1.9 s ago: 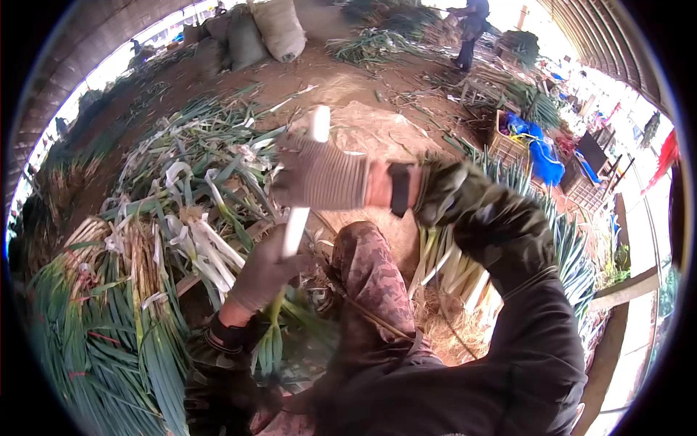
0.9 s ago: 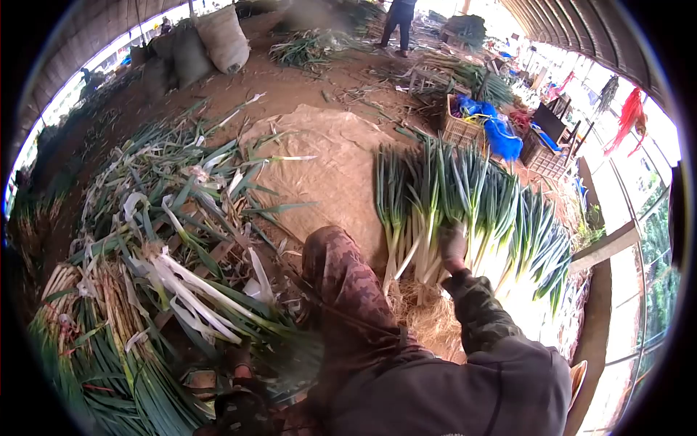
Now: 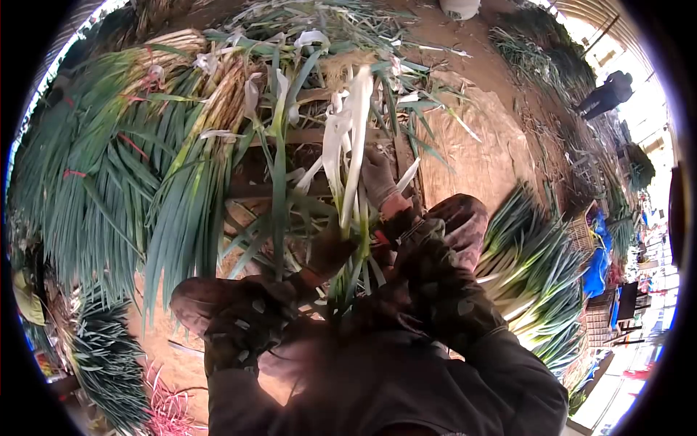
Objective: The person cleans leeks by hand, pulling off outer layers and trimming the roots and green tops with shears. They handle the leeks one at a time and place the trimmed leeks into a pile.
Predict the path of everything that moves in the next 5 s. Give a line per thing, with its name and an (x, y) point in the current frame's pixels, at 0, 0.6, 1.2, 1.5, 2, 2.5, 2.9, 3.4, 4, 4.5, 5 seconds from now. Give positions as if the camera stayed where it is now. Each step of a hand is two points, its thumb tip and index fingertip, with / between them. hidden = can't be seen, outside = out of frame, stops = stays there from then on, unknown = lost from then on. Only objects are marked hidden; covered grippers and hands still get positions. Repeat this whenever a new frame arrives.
pair of white leeks with roots: (348, 185) (356, 185) (346, 183) (344, 185) (387, 180) (380, 179) (391, 178) (408, 175) (362, 196) (453, 164) (394, 166)
left hand: (352, 240)/(338, 219) (351, 227)/(346, 217) (336, 137)/(329, 140) (321, 138)/(323, 131) (272, 93)/(265, 65) (354, 127)/(347, 114) (364, 127)/(363, 119) (279, 48)/(265, 37) (349, 97)/(341, 92) (206, 78)/(197, 77) (350, 92)/(332, 56)
right hand: (357, 153)/(349, 154) (368, 150)/(361, 151) (348, 186)/(345, 174) (351, 191)/(346, 201) (391, 172)/(377, 181) (374, 176)/(375, 172) (372, 176)/(365, 169) (393, 182)/(389, 188) (350, 201)/(352, 202) (436, 150)/(431, 157) (381, 172)/(376, 177)

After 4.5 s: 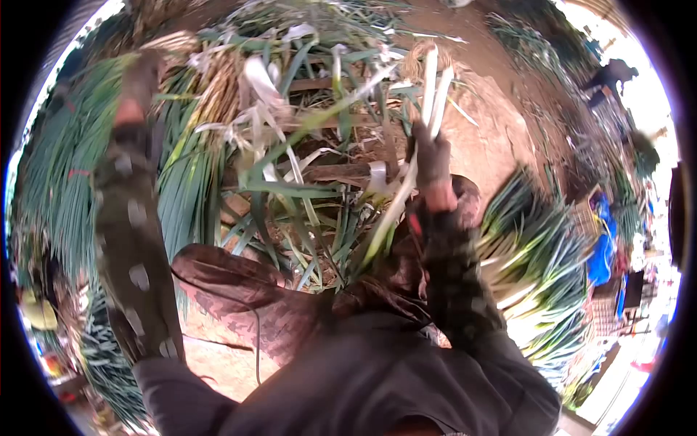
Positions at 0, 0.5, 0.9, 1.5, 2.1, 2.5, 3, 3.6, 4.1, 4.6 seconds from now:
pair of white leeks with roots: (426, 137) (360, 140) (373, 162) (406, 97) (451, 148) (535, 99) (534, 323) hidden hidden hidden
handful of leek peelings: hidden hidden hidden hidden hidden hidden hidden (270, 143) (312, 115) (285, 110)
left hand: (193, 76)/(185, 76) (314, 75)/(297, 44) (230, 48)/(226, 46) (326, 146)/(328, 118) (431, 209)/(428, 191) (480, 99)/(511, 58) (272, 180)/(261, 158) (275, 156)/(251, 157) (324, 135)/(325, 128) (276, 162)/(270, 153)
right hand: (409, 125)/(405, 133) (347, 146)/(344, 152) (357, 188)/(355, 189) (389, 74)/(387, 75) (501, 145)/(486, 86) (628, 239)/(637, 238) (506, 322)/(504, 335) (487, 184)/(500, 170) (395, 149)/(401, 141) (355, 209)/(351, 206)

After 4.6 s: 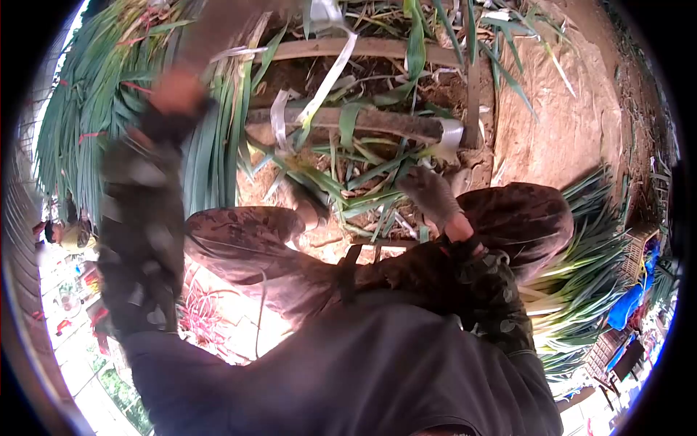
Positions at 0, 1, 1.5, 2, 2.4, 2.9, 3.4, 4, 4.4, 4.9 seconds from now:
slender peeled leek: hidden hidden hidden hidden hidden hidden (296, 251) (204, 310) (179, 293) (232, 31)
clump of green leaf scraps: (365, 191) (346, 186) (349, 155) (359, 156) (324, 93) hidden hidden hidden hidden hidden
left hand: (304, 114)/(298, 96) (296, 163)/(287, 162) (325, 127)/(316, 120) (361, 167)/(352, 152) (267, 241)/(268, 226) (137, 222)/(130, 217) (307, 264)/(298, 261) (222, 318)/(216, 319) (188, 298)/(174, 295) (106, 263)/(89, 269)
right hand: (407, 182)/(404, 175) (394, 188)/(404, 178) (369, 143)/(372, 149) (361, 163)/(360, 167) (358, 207)/(354, 205) (363, 203)/(364, 207) (335, 223)/(338, 219) (263, 174)/(264, 159) (179, 265)/(136, 261) (362, 69)/(383, 43)

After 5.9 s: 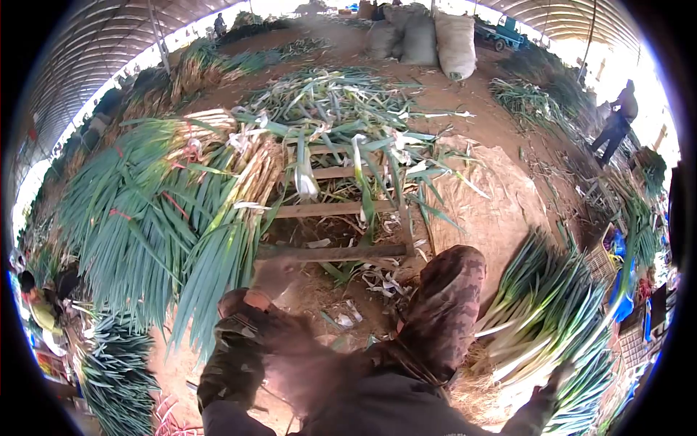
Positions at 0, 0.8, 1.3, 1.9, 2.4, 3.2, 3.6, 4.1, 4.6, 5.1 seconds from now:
slender peeled leek: (599, 329) (542, 344) hidden hidden hidden hidden hidden hidden hidden hidden
bunch of unpeeled leeks: (232, 223) (232, 223) (237, 232) (250, 238) (341, 237) (328, 239) (329, 233) (316, 199) (322, 212) (319, 210)
left hand: (299, 272)/(295, 264) (238, 254)/(230, 235) (216, 267)/(189, 249) (234, 264)/(220, 253) (326, 282)/(315, 269) (311, 227)/(291, 221) (317, 239)/(314, 231) (302, 199)/(295, 193) (348, 260)/(340, 230) (282, 252)/(280, 235)
right hand: (572, 354)/(570, 355) (557, 336)/(567, 337) (258, 259)/(263, 260) (244, 252)/(242, 259) (350, 266)/(352, 265) (332, 233)/(350, 225) (340, 233)/(351, 224) (336, 205)/(342, 198) (369, 318)/(373, 311) (401, 316)/(399, 304)

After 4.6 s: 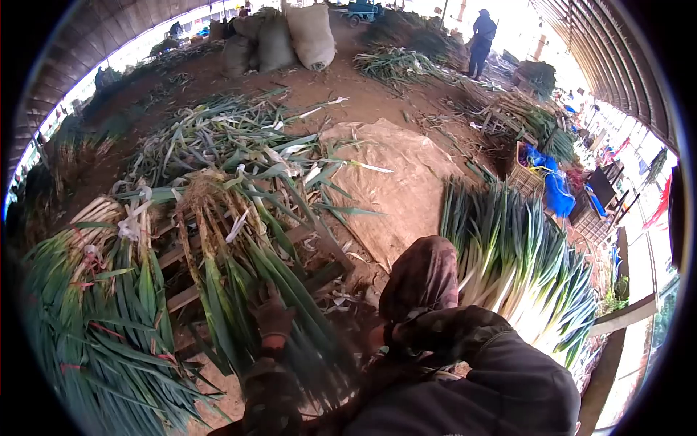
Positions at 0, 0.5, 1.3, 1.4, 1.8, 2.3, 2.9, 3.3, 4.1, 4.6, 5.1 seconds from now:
metal trimming tool with hose: hidden hidden (437, 296) (412, 324) (385, 362) hidden hidden hidden (344, 307) (320, 301) (318, 308)
left hand: (296, 307)/(272, 282) (228, 328)/(216, 312) (364, 332)/(369, 320) (355, 323)/(366, 311) (366, 356)/(361, 348) (348, 336)/(334, 320) (441, 338)/(434, 321) (455, 333)/(448, 316) (290, 317)/(275, 305) (266, 315)/(252, 305) (280, 309)/(265, 300)
right hand: (348, 348)/(346, 339) (379, 334)/(370, 324) (463, 341)/(455, 312) (452, 362)/(441, 344) (439, 367)/(430, 343) (395, 358)/(383, 329) (393, 337)/(385, 310) (391, 330)/(383, 305) (347, 332)/(333, 312) (333, 320)/(327, 309) (336, 336)/(329, 313)

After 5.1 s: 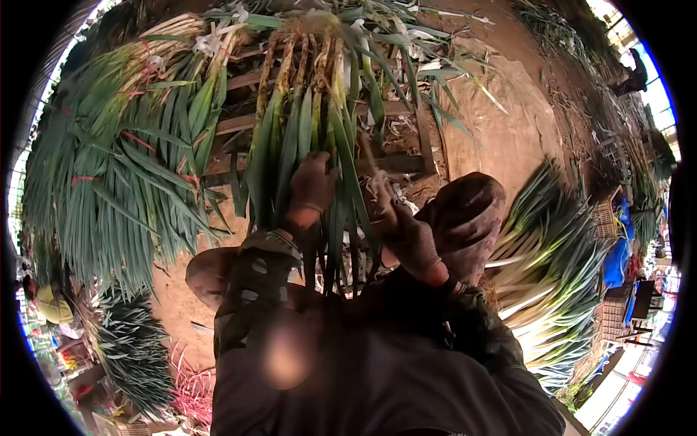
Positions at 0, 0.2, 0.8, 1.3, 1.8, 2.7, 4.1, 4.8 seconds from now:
metal trimming tool with hose: (381, 194) (372, 188) (383, 197) (383, 184) (371, 127) (397, 130) (396, 132) (385, 176)
thick leek with yellow-green stalk: (342, 120) (338, 117) (355, 133) (353, 130) (350, 131) (379, 146) (379, 145) (386, 137)
left hand: (339, 173)/(327, 157) (346, 159)/(331, 147) (372, 176)/(353, 164) (363, 182)/(354, 168) (361, 179)/(351, 167) (387, 199)/(379, 181) (396, 198)/(386, 183) (338, 164)/(336, 158)
right hand: (382, 235)/(390, 206) (378, 224)/(384, 194) (398, 228)/(400, 202) (395, 209)/(399, 187) (381, 147)/(385, 130) (401, 149)/(404, 134) (407, 154)/(409, 134) (381, 184)/(380, 162)

